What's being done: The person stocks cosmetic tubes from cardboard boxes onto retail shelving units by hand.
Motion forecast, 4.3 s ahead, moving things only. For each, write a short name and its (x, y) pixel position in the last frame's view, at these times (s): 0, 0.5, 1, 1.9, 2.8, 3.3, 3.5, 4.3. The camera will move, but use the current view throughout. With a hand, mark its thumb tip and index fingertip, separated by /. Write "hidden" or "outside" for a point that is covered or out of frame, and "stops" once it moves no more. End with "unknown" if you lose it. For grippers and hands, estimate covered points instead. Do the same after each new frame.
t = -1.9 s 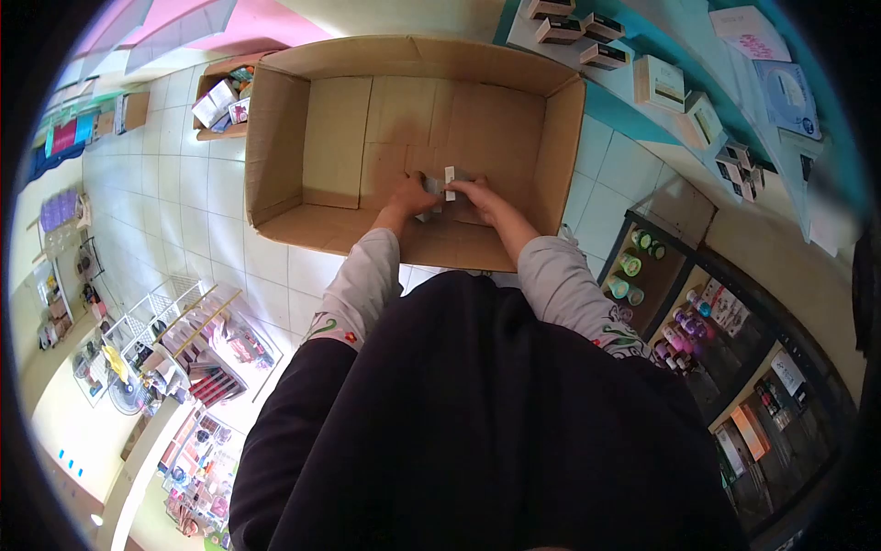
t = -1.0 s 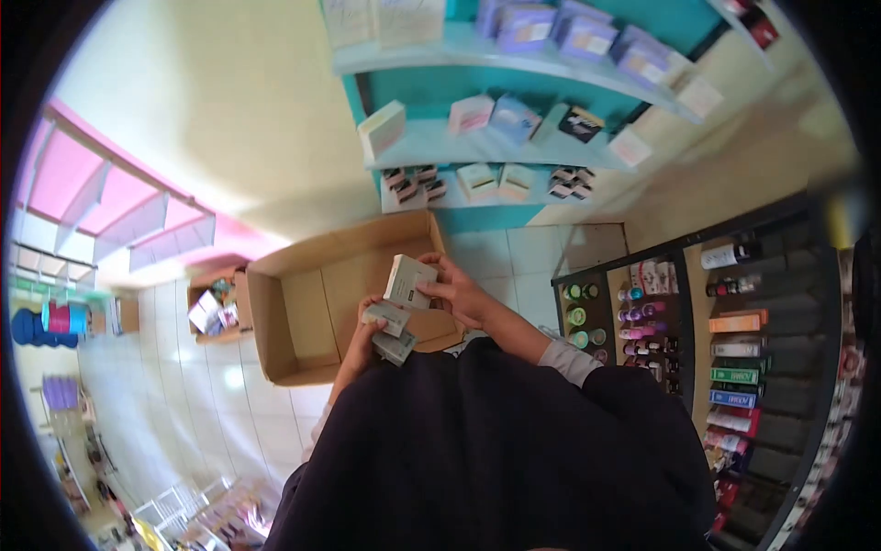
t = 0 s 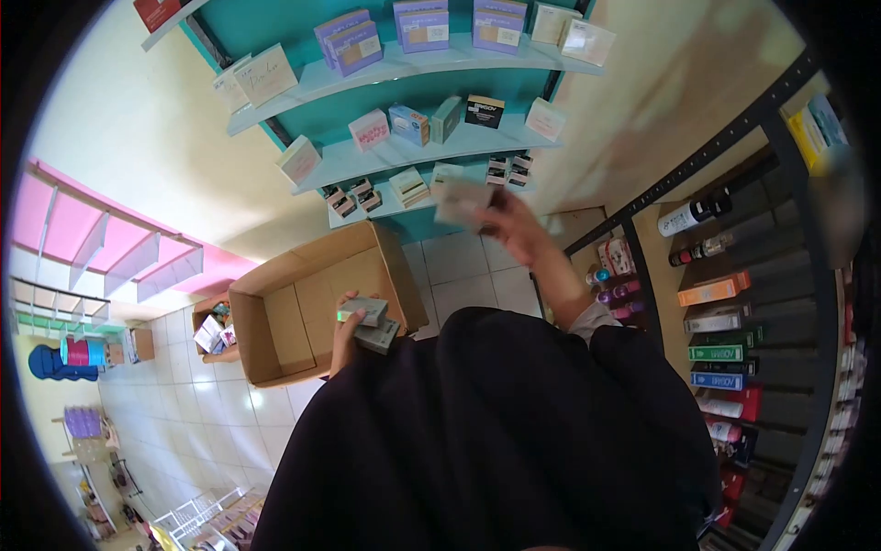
mint green holographic box: (463, 201) (418, 283) (399, 298) (308, 345) (286, 357) (285, 362) (286, 362) (292, 348)
small mint green box: (362, 311) (419, 321) (406, 329) (320, 371) (296, 383) (297, 387) (298, 386) (302, 372)
small mint green box: (377, 335) (423, 335) (410, 342) (329, 381) (304, 391) (305, 395) (306, 394) (309, 384)
white box with pink lettering: (369, 129) (369, 129) (369, 129) (369, 129) (369, 129) (369, 129) (369, 129) (351, 138)
left hand: (362, 311)/(356, 294) (403, 296)/(409, 284) (384, 313)/(388, 298) (298, 362)/(303, 351) (276, 371)/(281, 359) (276, 377)/(282, 365) (277, 376)/(283, 365) (281, 363)/(288, 351)
right hand: (477, 212)/(476, 191) (434, 289)/(421, 262) (429, 236)/(424, 213) (298, 158)/(284, 150) (301, 162)/(295, 148) (297, 155)/(287, 144) (297, 155)/(286, 144) (362, 135)/(347, 126)

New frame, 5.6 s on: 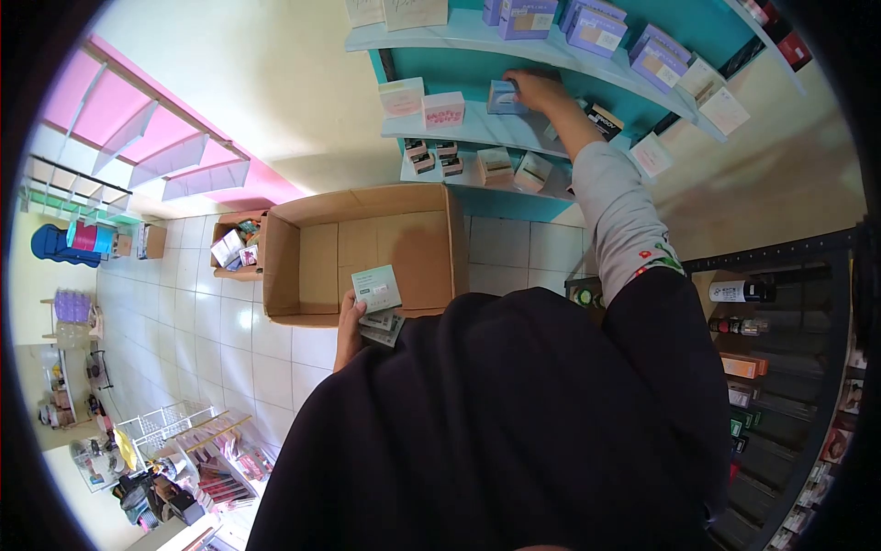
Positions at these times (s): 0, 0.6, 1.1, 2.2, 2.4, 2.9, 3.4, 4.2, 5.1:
mint green holographic box: (376, 288) (386, 287) (387, 287) (407, 284) (406, 287) (406, 288) (405, 291) (410, 286) (423, 283)
small mint green box: (377, 320) (388, 319) (389, 318) (410, 317) (408, 319) (410, 322) (409, 324) (413, 319) (424, 316)
small mint green box: (383, 333) (394, 333) (395, 331) (414, 331) (413, 333) (415, 335) (414, 337) (418, 333) (428, 330)
grey-green box: (552, 132) (552, 132) (552, 132) (552, 132) (552, 132) (552, 132) (552, 132) (568, 121) (530, 119)
left hand: (362, 302)/(366, 289) (372, 301)/(376, 290) (374, 299)/(377, 288) (393, 297)/(395, 284) (392, 300)/(393, 290) (393, 302)/(394, 290) (391, 304)/(391, 291) (396, 299)/(398, 288) (408, 296)/(408, 281)
right hand: (515, 97)/(505, 79) (510, 102)/(501, 81) (515, 101)/(506, 80) (518, 100)/(510, 80) (508, 97)/(500, 79) (509, 98)/(498, 80) (504, 99)/(494, 82) (562, 97)/(544, 83) (548, 116)/(546, 89)

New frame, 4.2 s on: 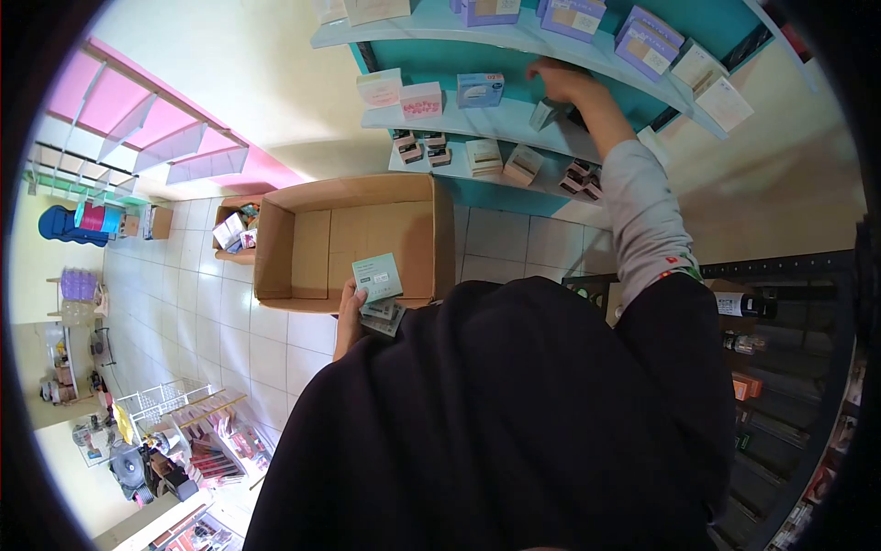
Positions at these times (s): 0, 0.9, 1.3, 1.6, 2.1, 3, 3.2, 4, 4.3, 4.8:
mint green holographic box: (377, 277) (388, 274) (404, 270) (417, 265) (420, 271) (427, 270) (433, 267) (420, 274) stops
small mint green box: (379, 310) (389, 307) (405, 302) (417, 299) (423, 304) stops
small mint green box: (383, 324) (393, 322) (407, 317) (422, 314) (425, 319) (431, 318) (436, 316) (427, 321) stops
grey-green box: (548, 112) (508, 109) (508, 109) (508, 109) (508, 109) (508, 109) (508, 109) (504, 113) (537, 116) (581, 111)
black and tan box: (595, 113) (595, 113) (595, 113) (595, 113) (595, 113) (626, 137) (628, 140) stops
left hand: (361, 290)/(366, 279) (372, 287)/(377, 272) (390, 282)/(394, 269) (401, 277)/(406, 265) (406, 283)/(408, 270) (417, 282)/(418, 271) (421, 280)/(424, 269) (408, 286)/(410, 273) (411, 284)/(413, 272) (413, 284)/(417, 272)
right hand: (547, 87)/(528, 72) (528, 106)/(526, 78) (654, 152)/(665, 135) (647, 143)/(653, 123) (649, 141)/(654, 121) (633, 139)/(637, 125) (633, 145)/(638, 130) (514, 113)/(508, 91) (549, 113)/(545, 95) (592, 111)/(590, 91)

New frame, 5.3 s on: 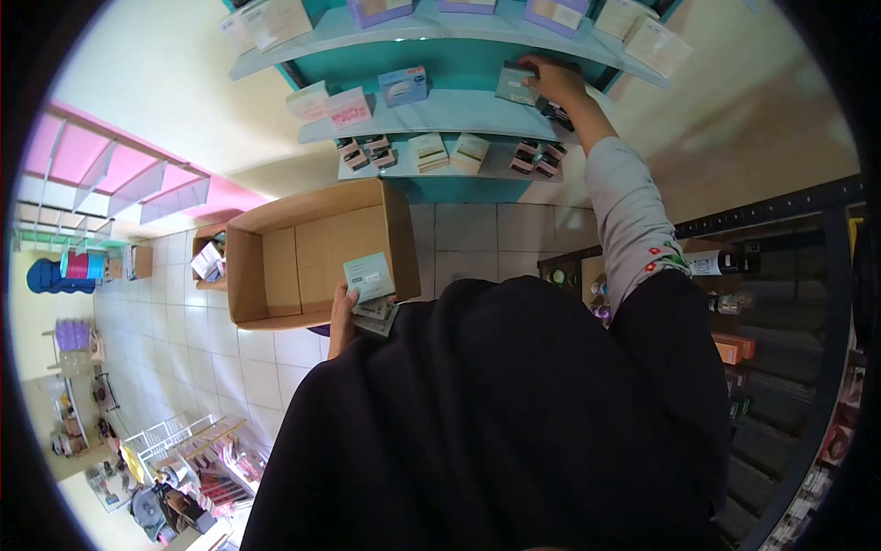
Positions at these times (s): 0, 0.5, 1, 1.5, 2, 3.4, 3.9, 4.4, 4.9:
mint green holographic box: (369, 277) (369, 274) (372, 249) (398, 234) (461, 108) stops
small mint green box: (372, 309) (372, 306) (373, 283) (392, 270) (370, 284) (329, 304) (307, 302) (293, 306) (294, 308)
small mint green box: (376, 324) (376, 321) (378, 298) (391, 287) (378, 307) (338, 326) (315, 325) (301, 327) (301, 328)
left hand: (354, 292)/(358, 279) (354, 289)/(358, 277) (352, 264)/(359, 250) (379, 246)/(385, 235) (352, 271)/(359, 262) (307, 294)/(315, 285) (286, 293)/(295, 284) (272, 297)/(283, 289) (270, 299)/(283, 292)
right hand: (528, 80)/(524, 60) (524, 85)/(520, 65) (492, 84)/(496, 60) (408, 227)/(403, 212) (466, 114)/(474, 96) (401, 86)/(397, 66) (348, 107)/(344, 88) (349, 100)/(352, 77) (406, 84)/(403, 66)

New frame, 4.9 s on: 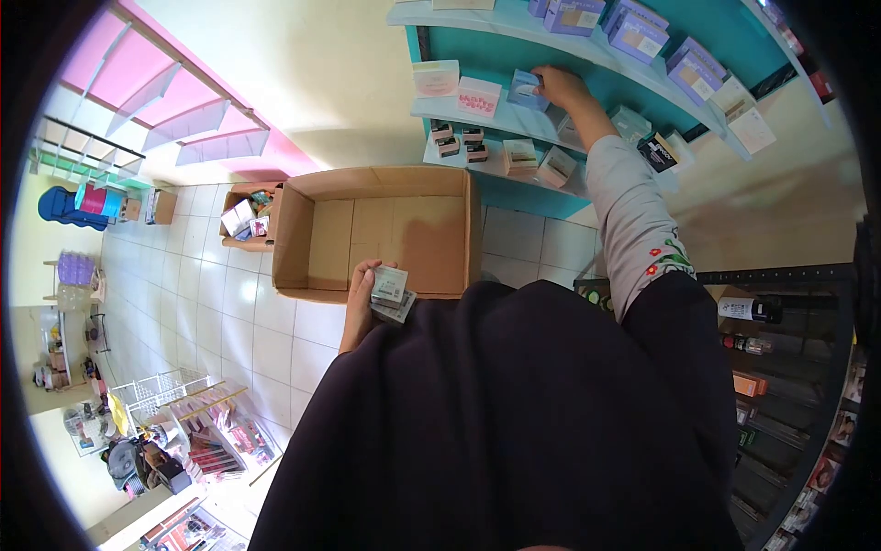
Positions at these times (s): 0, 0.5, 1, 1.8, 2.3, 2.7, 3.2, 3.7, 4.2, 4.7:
small mint green box: (390, 284) (380, 286) (356, 291) (409, 279) (444, 297) (461, 290) (477, 287) (474, 290) (477, 290) (494, 262)
small mint green box: (394, 307) (386, 310) (362, 314) (411, 304) (448, 320) (465, 314) (480, 312) (478, 314) (482, 315) (504, 284)
left hand: (366, 270)/(377, 264) (356, 272)/(368, 266) (332, 279)/(344, 273) (389, 262)/(402, 258) (421, 282)/(430, 276) (440, 273)/(450, 267) (458, 269)/(468, 264) (456, 272)/(465, 267) (458, 273)/(465, 267) (468, 242)/(485, 236)
right hand: (537, 91)/(535, 72) (430, 74)/(427, 56) (429, 76)/(432, 63) (650, 131)/(651, 114) (628, 125)/(625, 104) (667, 154)/(670, 138) (666, 163)/(662, 145) (687, 160)/(686, 140) (688, 158)/(682, 137) (632, 171)/(626, 161)

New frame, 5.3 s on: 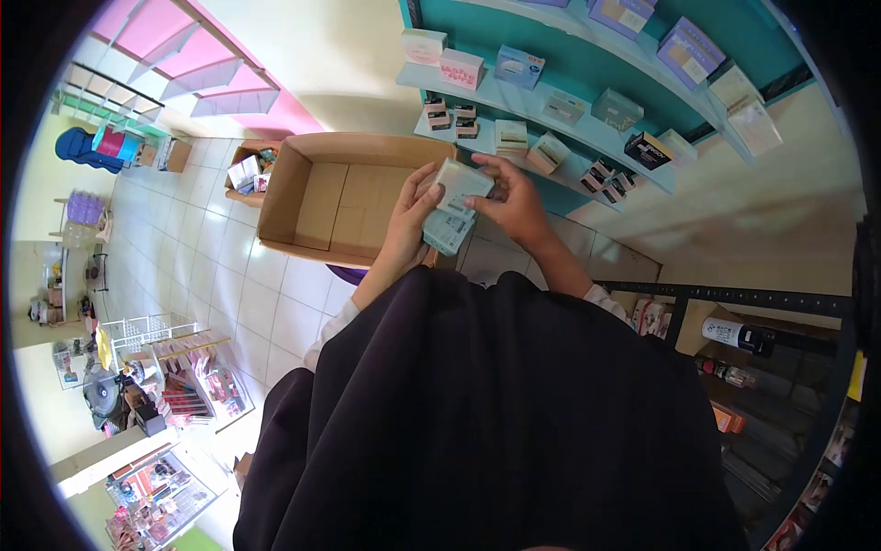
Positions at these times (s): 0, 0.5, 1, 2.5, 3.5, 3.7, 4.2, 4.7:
mint green holographic box: (564, 109) (564, 109) (564, 109) (564, 109) (564, 109) (564, 107) (507, 146) (492, 179)
small mint green box: (463, 186) (450, 194) (590, 82) (492, 157) (472, 192) (466, 190) (447, 203) (460, 203)
small mint green box: (446, 230) (445, 236) (437, 246) (436, 172) (495, 174) (489, 173) (467, 182) (482, 192)
left hand: (432, 183)/(439, 166) (443, 197)/(462, 189) (419, 203)/(452, 209) (420, 164)/(435, 156) (464, 185)/(457, 161) (453, 183)/(453, 162) (424, 182)/(450, 171) (438, 183)/(472, 171)
right hand: (465, 202)/(472, 160) (473, 219)/(458, 175) (609, 100)/(614, 87) (513, 166)/(521, 152) (524, 175)/(530, 157) (583, 111)/(589, 96) (523, 148)/(529, 131) (504, 184)/(503, 163)

